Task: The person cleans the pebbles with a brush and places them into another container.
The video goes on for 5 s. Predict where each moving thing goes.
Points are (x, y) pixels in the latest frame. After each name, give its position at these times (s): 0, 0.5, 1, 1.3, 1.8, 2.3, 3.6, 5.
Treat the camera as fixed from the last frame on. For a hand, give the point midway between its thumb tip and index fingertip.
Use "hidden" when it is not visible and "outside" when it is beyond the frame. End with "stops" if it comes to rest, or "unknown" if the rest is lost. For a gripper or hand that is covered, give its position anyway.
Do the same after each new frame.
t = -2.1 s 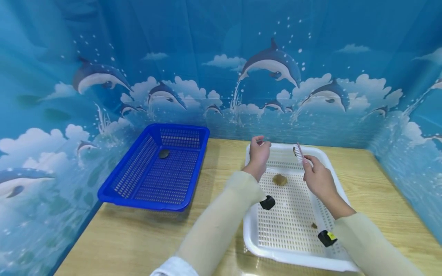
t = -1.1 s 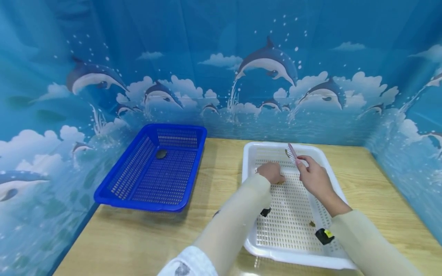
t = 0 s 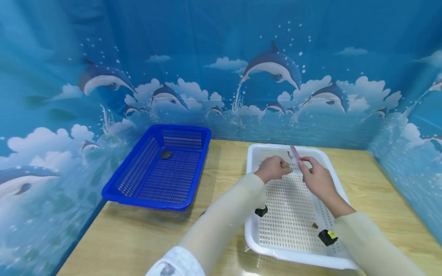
pink scrub brush: (295, 156) (295, 153) (293, 153) (293, 154) (291, 156) (286, 159) stops
left hand: (289, 170) (280, 154) (280, 157) (278, 158) (276, 158) (277, 161) (274, 158) (279, 162)
right hand: (300, 159) (300, 156) (298, 157) (298, 158) (295, 160) (290, 163) stops

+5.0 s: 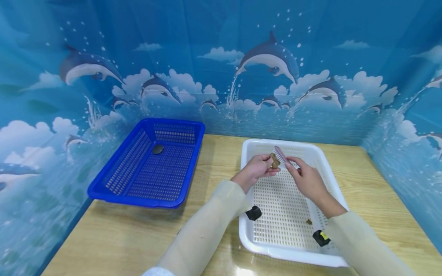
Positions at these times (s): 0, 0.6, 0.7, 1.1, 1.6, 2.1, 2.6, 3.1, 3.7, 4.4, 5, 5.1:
left hand: (274, 158) (270, 153) (269, 152) (269, 152) (273, 157) (276, 160) (269, 151) (271, 152) (276, 159) (278, 161) (271, 151) (270, 151)

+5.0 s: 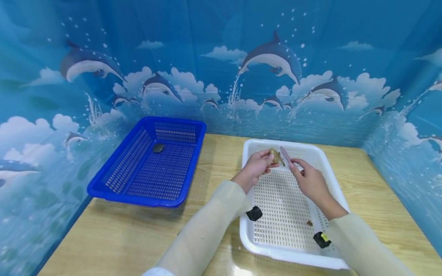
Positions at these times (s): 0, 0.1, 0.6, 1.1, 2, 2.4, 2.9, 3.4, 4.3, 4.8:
muddy brown pebble: (275, 156) (273, 155) (272, 153) (272, 153) (279, 160) (282, 163) (281, 160) (273, 153) stops
left hand: (273, 152) (272, 151) (271, 148) (272, 149) (279, 157) (281, 161) (279, 156) (272, 149) (271, 148) (274, 152)

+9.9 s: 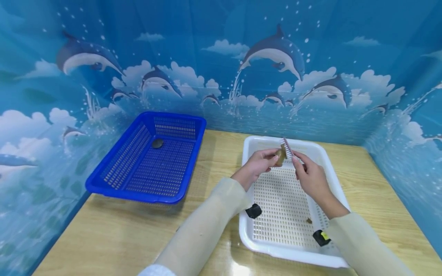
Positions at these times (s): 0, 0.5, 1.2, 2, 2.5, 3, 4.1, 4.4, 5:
left hand: (281, 152) (277, 147) (273, 143) (273, 148) (275, 150) (277, 150) (276, 147) stops

